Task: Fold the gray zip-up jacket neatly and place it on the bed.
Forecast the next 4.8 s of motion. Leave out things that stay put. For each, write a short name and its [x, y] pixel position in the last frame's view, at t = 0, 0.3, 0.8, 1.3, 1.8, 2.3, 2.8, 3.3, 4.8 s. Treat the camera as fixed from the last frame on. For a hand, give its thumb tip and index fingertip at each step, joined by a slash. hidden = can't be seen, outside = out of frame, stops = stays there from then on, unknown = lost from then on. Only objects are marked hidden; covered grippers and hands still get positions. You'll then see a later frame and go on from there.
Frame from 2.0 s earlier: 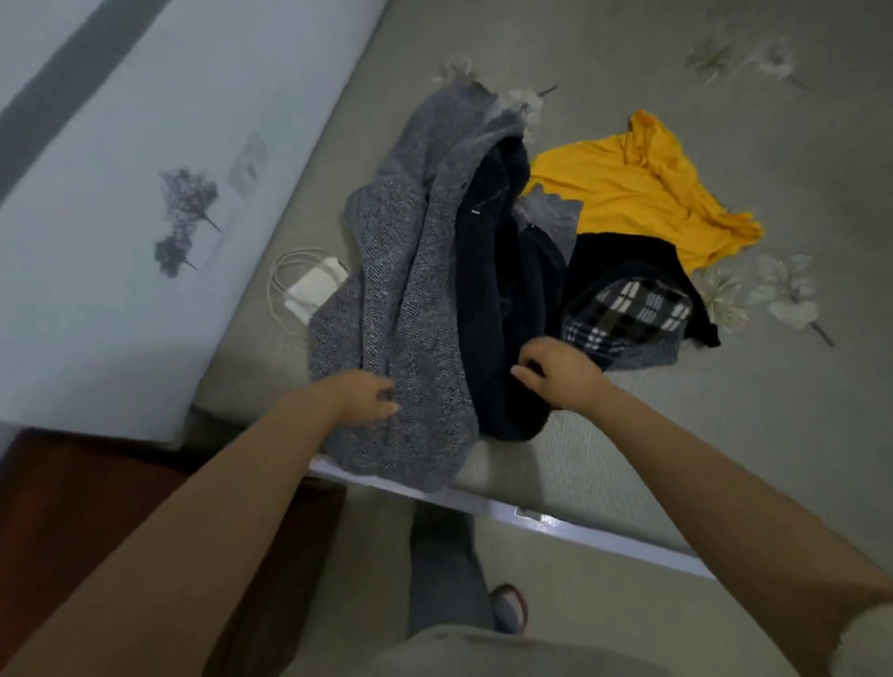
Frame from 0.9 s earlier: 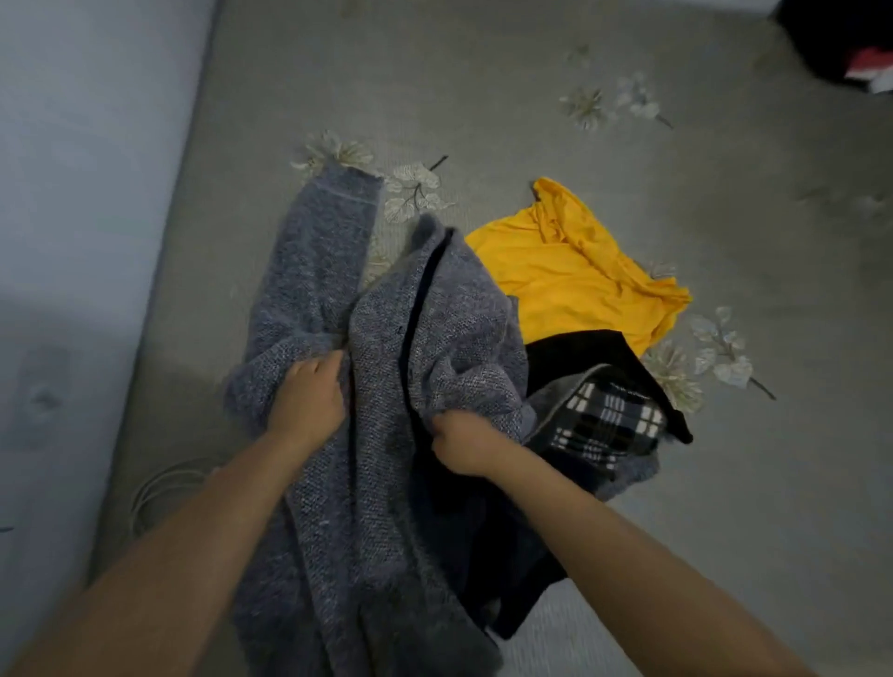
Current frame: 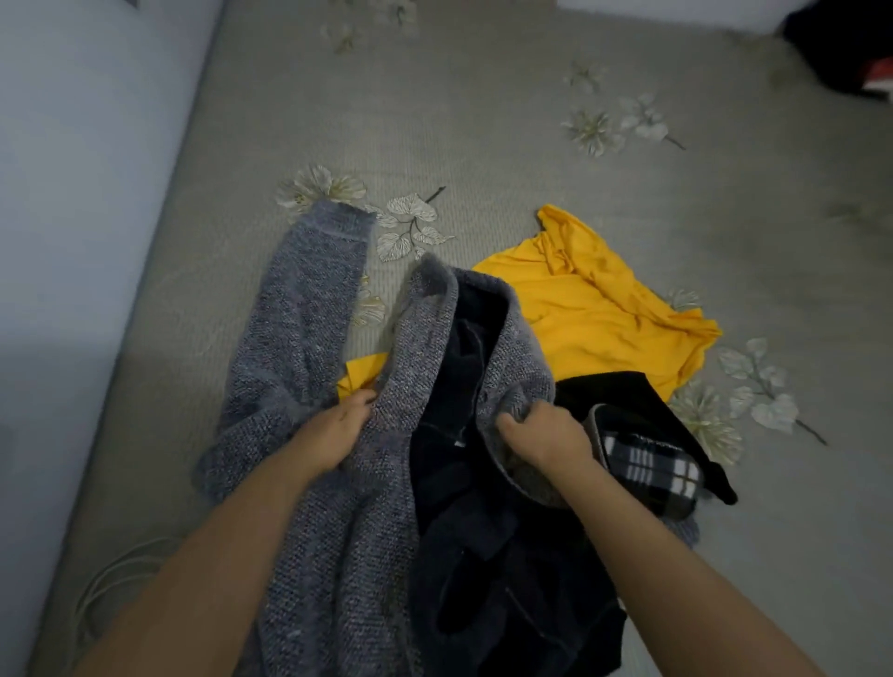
gray hooded zip-up jacket: [412, 503] [419, 505] [634, 519] hidden hidden hidden outside [865, 537] [841, 458]
left hand: [367, 402]/[369, 389] [390, 409]/[366, 387] [535, 191]/[471, 166] unknown
right hand: [498, 413]/[531, 426] [510, 425]/[531, 433] [848, 188]/[818, 188] unknown

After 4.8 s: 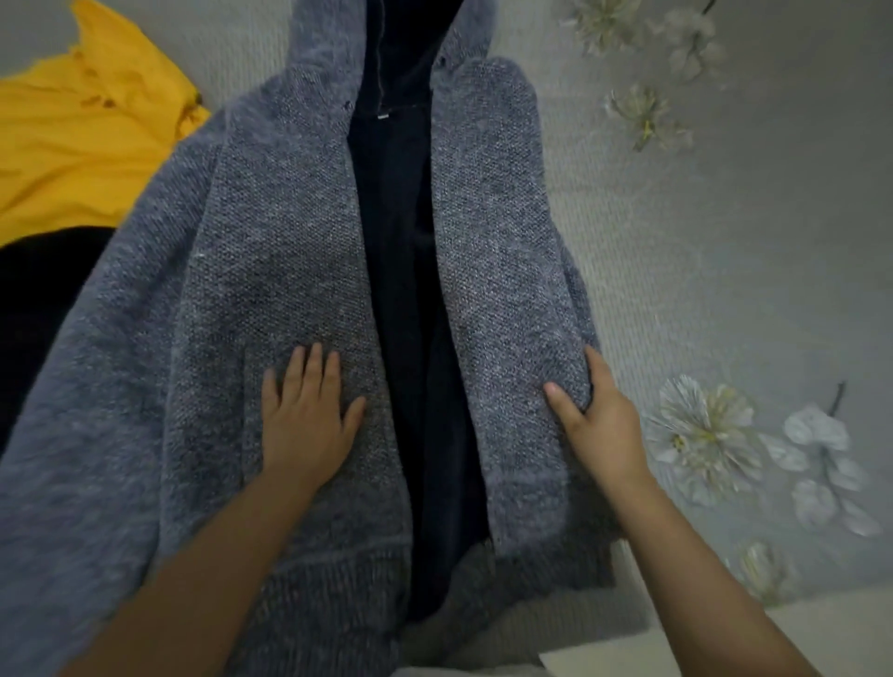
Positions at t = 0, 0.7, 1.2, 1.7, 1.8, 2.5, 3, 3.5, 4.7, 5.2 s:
gray hooded zip-up jacket: [384, 335] [370, 356] [413, 388] [412, 387] [414, 425] [391, 411] [386, 423] [393, 417] [386, 436] [395, 457]
left hand: [360, 391]/[326, 347] [377, 436]/[356, 404] [476, 526]/[461, 464] [408, 610]/[413, 587] [428, 604]/[406, 589] [374, 665]/[333, 610] [367, 669]/[341, 606] [359, 622]/[362, 585] [359, 618]/[353, 579] [402, 629]/[385, 598]
right hand: [542, 384]/[581, 341] [472, 465]/[473, 498] [698, 570]/[711, 566] [587, 512]/[594, 484] [615, 520]/[614, 492] [460, 618]/[481, 555] [449, 646]/[457, 648] [403, 584]/[470, 542] [434, 608]/[439, 577] [441, 644]/[456, 610]

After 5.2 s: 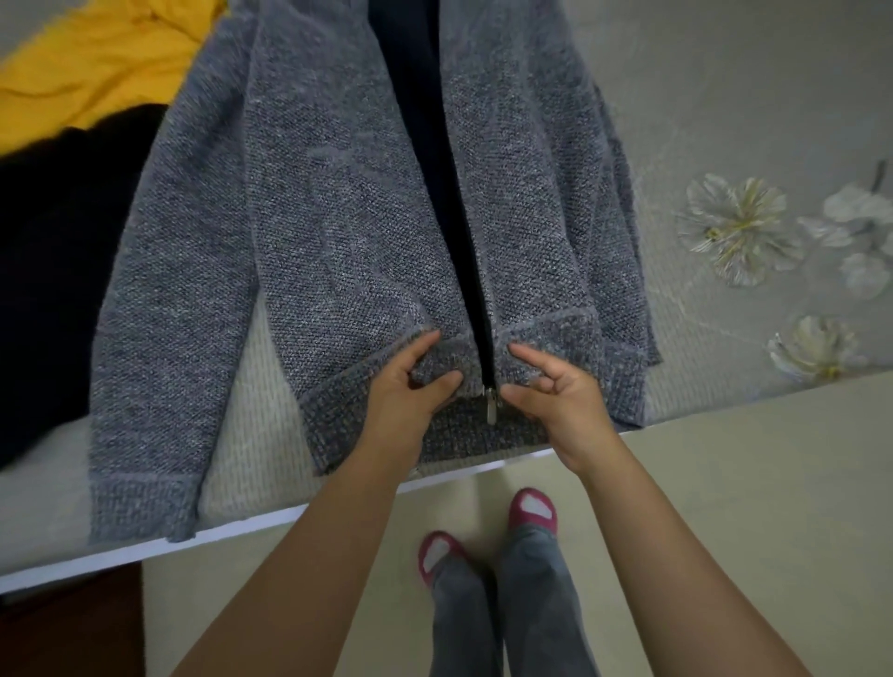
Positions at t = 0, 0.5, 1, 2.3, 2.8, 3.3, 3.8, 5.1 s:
gray hooded zip-up jacket: [433, 195] [430, 195] [435, 205] [433, 198] [431, 204] [430, 207] [434, 206] [402, 189]
left hand: [459, 371]/[440, 327] [478, 387]/[451, 331] [480, 386]/[440, 333] [483, 385]/[436, 335] [484, 408]/[445, 348] [474, 409]/[435, 354] [486, 393]/[438, 337] [467, 308]/[400, 270]
right hand: [497, 390]/[506, 346] [516, 388]/[526, 347] [518, 392]/[530, 349] [511, 390]/[523, 351] [494, 383]/[506, 351] [489, 440]/[490, 373] [509, 400]/[511, 401] [464, 279]/[469, 279]

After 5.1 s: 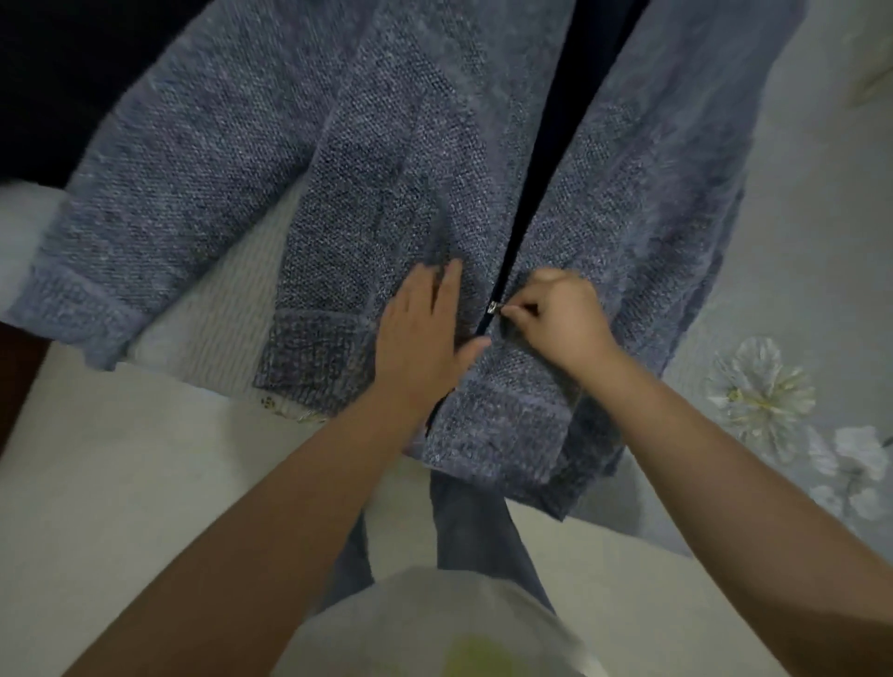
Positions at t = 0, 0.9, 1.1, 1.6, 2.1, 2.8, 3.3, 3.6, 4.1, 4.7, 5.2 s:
gray hooded zip-up jacket: [502, 174] [535, 154] [538, 156] [536, 165] [537, 138] [551, 123] [546, 129] [544, 159] [586, 146] [665, 132] [777, 143]
left hand: [487, 331]/[451, 253] [487, 329]/[445, 260] [490, 306]/[444, 260] [540, 210]/[499, 111] [544, 204]/[508, 125] [572, 106]/[535, 5] [573, 110]/[536, 11] [563, 113]/[533, 15] [738, 185]/[740, 123] [796, 243]/[796, 189] [863, 256]/[876, 206]
right hand: [502, 301]/[506, 299] [565, 145]/[576, 144] [564, 150]/[572, 149] [582, 163]/[592, 156] outside outside outside [769, 96]/[735, 117] [825, 211]/[873, 218] [874, 352]/[856, 351] outside

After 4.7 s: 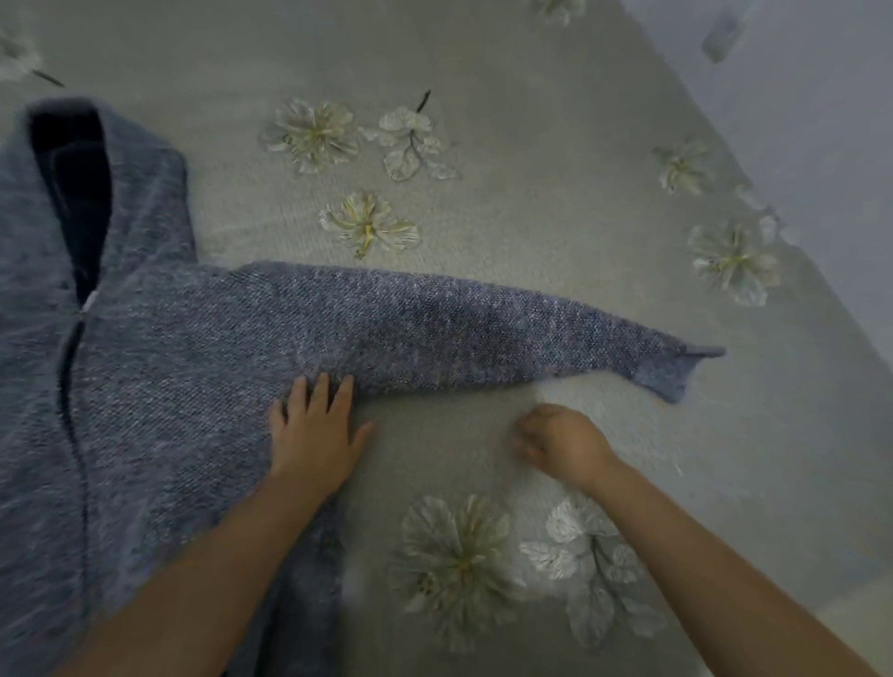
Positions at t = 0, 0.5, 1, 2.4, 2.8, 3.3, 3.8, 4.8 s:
gray hooded zip-up jacket: [98, 496] [210, 426] [295, 394] [175, 535] [108, 539] [107, 516] [17, 567] [94, 548]
left hand: [369, 414]/[343, 366] [445, 366]/[426, 320] [513, 374]/[495, 325] outside outside outside outside [159, 347]/[132, 313]
right hand: [510, 442]/[515, 432] [571, 353]/[596, 338] [648, 353]/[669, 325] outside outside outside outside [273, 410]/[287, 389]

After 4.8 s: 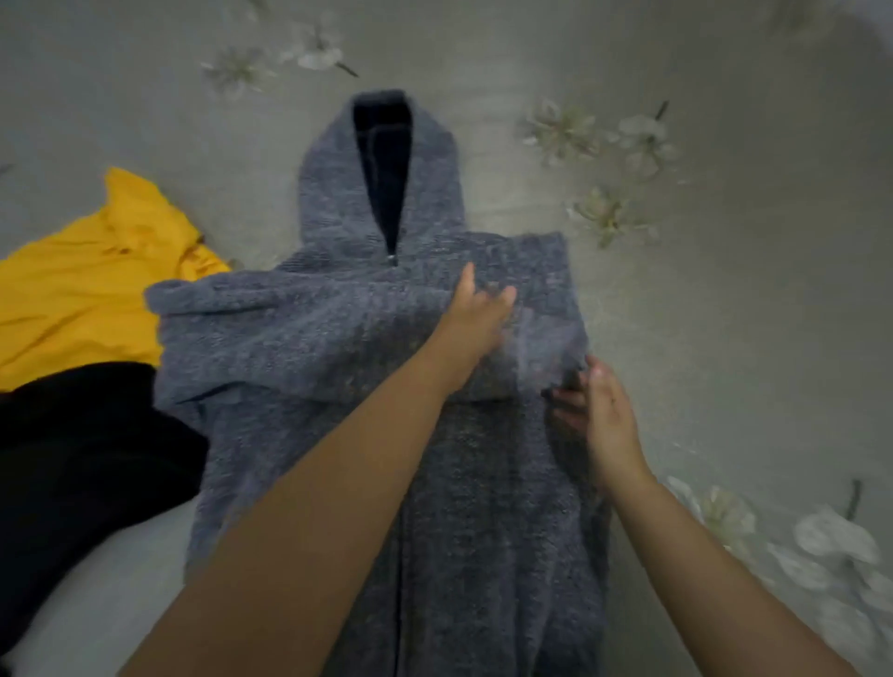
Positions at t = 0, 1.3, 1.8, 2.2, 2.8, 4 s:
gray hooded zip-up jacket: [405, 454] [392, 425] [372, 397] [376, 383] [368, 382] [395, 383]
left hand: [514, 294]/[468, 266] [218, 428]/[243, 395] [192, 273]/[193, 292] [202, 280]/[191, 276] [198, 263]/[179, 266] [317, 247]/[292, 219]
right hand: [584, 367]/[576, 352] [454, 400]/[460, 367] [393, 287]/[420, 275] [394, 257]/[433, 255] [381, 249]/[424, 257] [392, 149]/[417, 126]

